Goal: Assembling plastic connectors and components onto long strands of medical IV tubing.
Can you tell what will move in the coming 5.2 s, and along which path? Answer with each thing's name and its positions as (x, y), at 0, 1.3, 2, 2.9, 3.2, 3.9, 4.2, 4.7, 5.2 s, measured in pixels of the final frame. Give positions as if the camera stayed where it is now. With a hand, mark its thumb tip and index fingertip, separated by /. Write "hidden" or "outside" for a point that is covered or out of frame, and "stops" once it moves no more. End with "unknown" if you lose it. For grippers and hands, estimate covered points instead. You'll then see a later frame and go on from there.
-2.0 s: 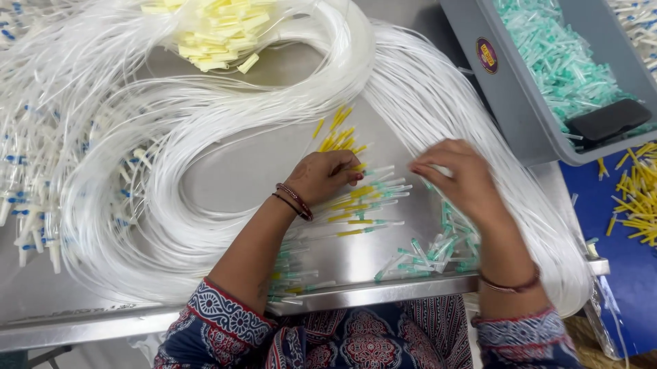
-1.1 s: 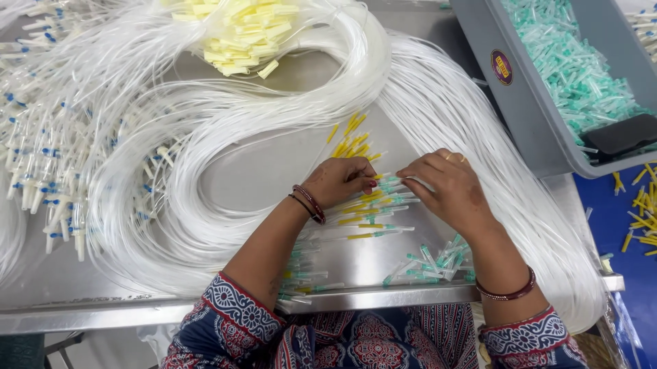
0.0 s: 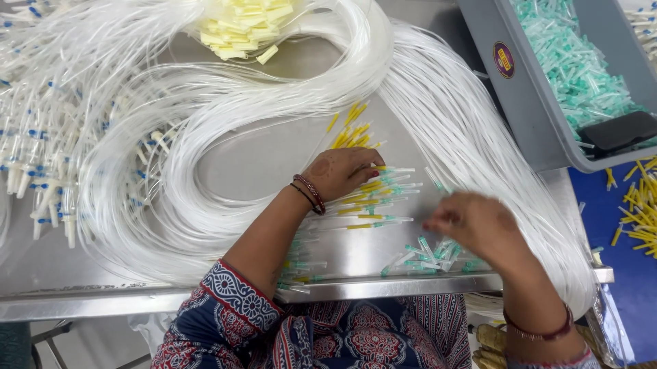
capped needle with green hub: hidden hidden (413, 240) (379, 181) (387, 188) (406, 181) hidden hidden hidden
capped needle with green hub: hidden hidden hidden hidden hidden (427, 250) (394, 199) (389, 198) hidden
clear tube with yellow connector: hidden hidden (357, 169) (360, 182) (367, 186) (381, 181) hidden hidden hidden
left hand: (376, 174)/(377, 169) (379, 178)/(382, 176) (358, 188)/(363, 164) (359, 192)/(352, 178) (359, 187)/(357, 178) (372, 192)/(368, 185) (371, 199)/(370, 193) (371, 198)/(367, 192) (365, 172)/(362, 168)
right hand: (425, 224)/(433, 216) (400, 176)/(400, 172) (419, 247)/(422, 239) (385, 185)/(381, 174) (386, 184)/(383, 179) (430, 257)/(430, 246) (402, 207)/(406, 199) (397, 202)/(396, 194) (456, 241)/(452, 231)

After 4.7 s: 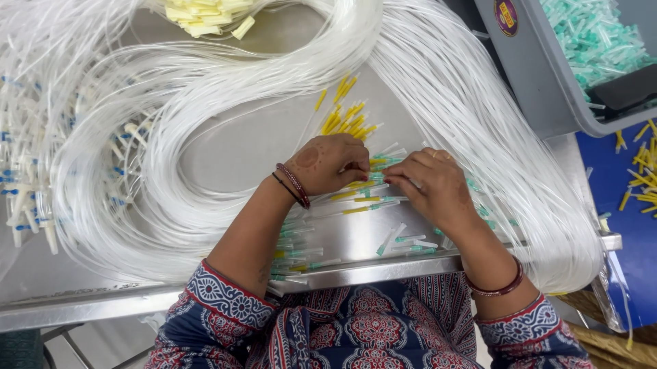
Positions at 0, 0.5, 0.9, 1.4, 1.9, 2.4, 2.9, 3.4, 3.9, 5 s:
capped needle with green hub: hidden hidden (439, 218) (437, 201) (432, 194) (399, 161) (409, 168) (389, 159) (367, 166) hidden
clear tube with yellow connector: hidden hidden hidden (367, 140) (367, 151) (375, 161) hidden hidden hidden hidden
clear tube with yellow connector: hidden hidden hidden hidden hidden hidden hidden hidden (336, 167) (357, 158)
left hand: (365, 179)/(361, 172) (358, 152)/(355, 147) (348, 150)/(354, 137) (365, 150)/(361, 147) (377, 153)/(373, 151) (382, 165)/(378, 161) (379, 166)/(378, 158) (348, 176)/(348, 149) (331, 172)/(328, 170) (357, 166)/(357, 160)
right hand: (392, 181)/(391, 173) (457, 218)/(453, 207) (449, 226)/(446, 218) (447, 209)/(445, 199) (437, 201)/(432, 189) (409, 168)/(409, 157) (415, 174)/(407, 169) (389, 165)/(387, 150) (368, 171)/(364, 161) (456, 173)/(451, 169)

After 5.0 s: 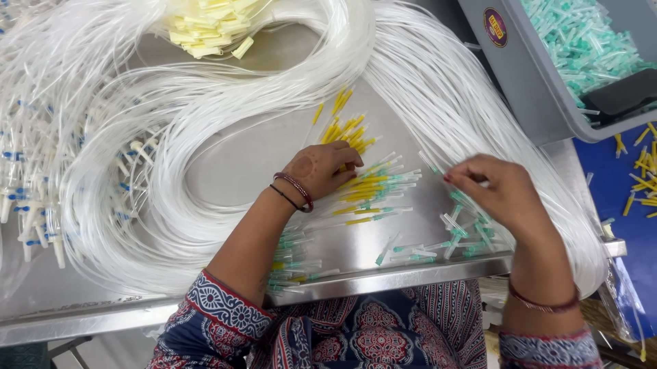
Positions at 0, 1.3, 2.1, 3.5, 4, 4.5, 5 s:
capped needle with green hub: hidden (464, 201) (431, 189) hidden hidden hidden hidden
capped needle with green hub: hidden hidden hidden hidden (449, 234) (445, 221) (383, 145)
clear tube with yellow connector: (355, 167) (393, 180) (396, 184) hidden hidden hidden hidden
left hand: (356, 175)/(355, 169) (388, 185)/(387, 177) (391, 188)/(390, 182) (391, 201)/(397, 196) (351, 146)/(346, 145) (343, 162)/(345, 156) (353, 167)/(349, 154)
right hand: (450, 180)/(447, 176) (455, 208)/(454, 190) (436, 194)/(439, 186) (476, 230)/(477, 218) (453, 241)/(462, 239) (441, 237)/(448, 232) (390, 156)/(383, 141)

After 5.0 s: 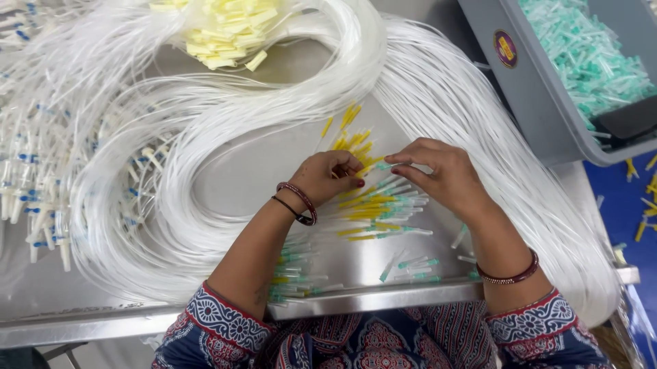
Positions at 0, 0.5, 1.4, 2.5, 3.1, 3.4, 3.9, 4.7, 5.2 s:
capped needle with green hub: hidden hidden hidden hidden (458, 228) (434, 195) (392, 180) (391, 184) hidden
clear tube with yellow connector: (365, 169) (372, 169) (365, 170) (379, 193) hidden hidden hidden hidden hidden
left hand: (360, 183)/(356, 171) (367, 175)/(365, 174) (369, 174)/(365, 165) (375, 196)/(373, 188) (360, 187)/(354, 182) (363, 183)/(358, 181) (366, 186)/(363, 184) (371, 186)/(366, 181) (365, 182)/(362, 176)
right hand: (397, 175)/(390, 160) (395, 176)/(392, 163) (398, 173)/(391, 165) (419, 166)/(408, 168) (451, 232)/(468, 236) (429, 205)/(435, 193) (397, 187)/(392, 175) (399, 184)/(399, 181) (401, 236)/(398, 230)

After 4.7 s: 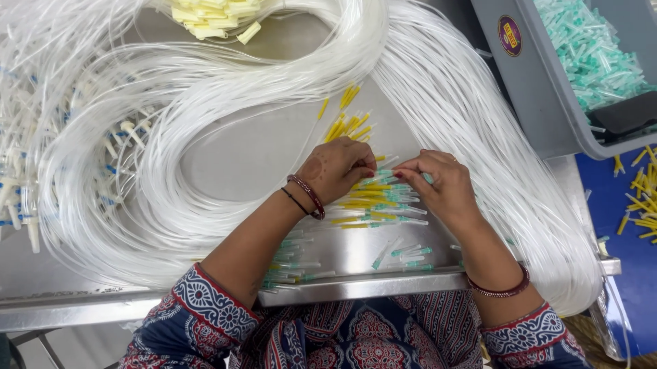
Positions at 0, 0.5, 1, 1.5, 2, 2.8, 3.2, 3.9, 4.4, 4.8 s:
capped needle with green hub: hidden hidden (395, 232) (421, 138) (418, 144) (406, 147) (412, 145) (413, 146) (417, 152) hidden
clear tube with yellow connector: hidden hidden hidden hidden (372, 138) (380, 146) (378, 143) (379, 147) (386, 162) hidden
left hand: (372, 174)/(367, 169) (366, 170)/(363, 163) (358, 150)/(357, 146) (365, 153)/(363, 143) (378, 147)/(369, 138) (388, 149)/(386, 147) (387, 145)/(384, 142) (387, 149)/(384, 148) (395, 161)/(394, 159) (372, 164)/(366, 159)
right hand: (401, 173)/(401, 170) (402, 228)/(399, 222) (400, 243)/(398, 232) (414, 146)/(414, 131) (414, 151)/(413, 137) (410, 153)/(408, 143) (427, 160)/(433, 152) (428, 145)/(422, 134) (433, 140)/(425, 148) (463, 118)/(441, 139)

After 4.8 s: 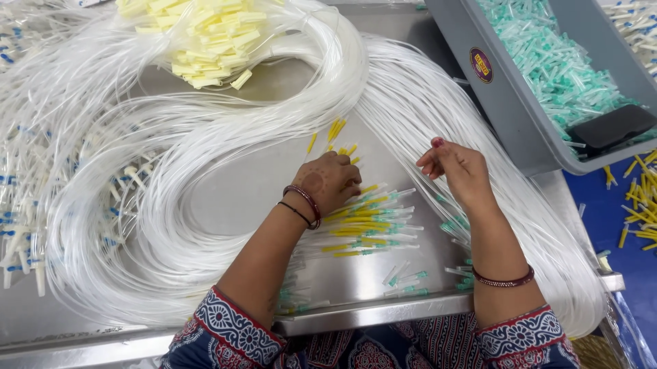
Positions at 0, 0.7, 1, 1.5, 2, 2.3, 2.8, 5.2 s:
capped needle with green hub: hidden hidden (459, 230) (403, 201) (400, 205) hidden hidden hidden
clear tube with yellow connector: hidden hidden (366, 181) (377, 200) (373, 202) hidden hidden hidden
left hand: (360, 191)/(355, 186) (356, 181)/(351, 176) (363, 185)/(361, 180) (374, 205)/(377, 198) (378, 207)/(376, 201) (365, 180)/(363, 180) (365, 185)/(364, 182) (376, 147)/(377, 144)
right hand: (440, 142)/(422, 162) (461, 230)/(461, 224) (465, 239)/(467, 230) (411, 207)/(408, 194) (410, 205)/(406, 206) (433, 255)/(431, 244) (423, 249)/(420, 237) unknown

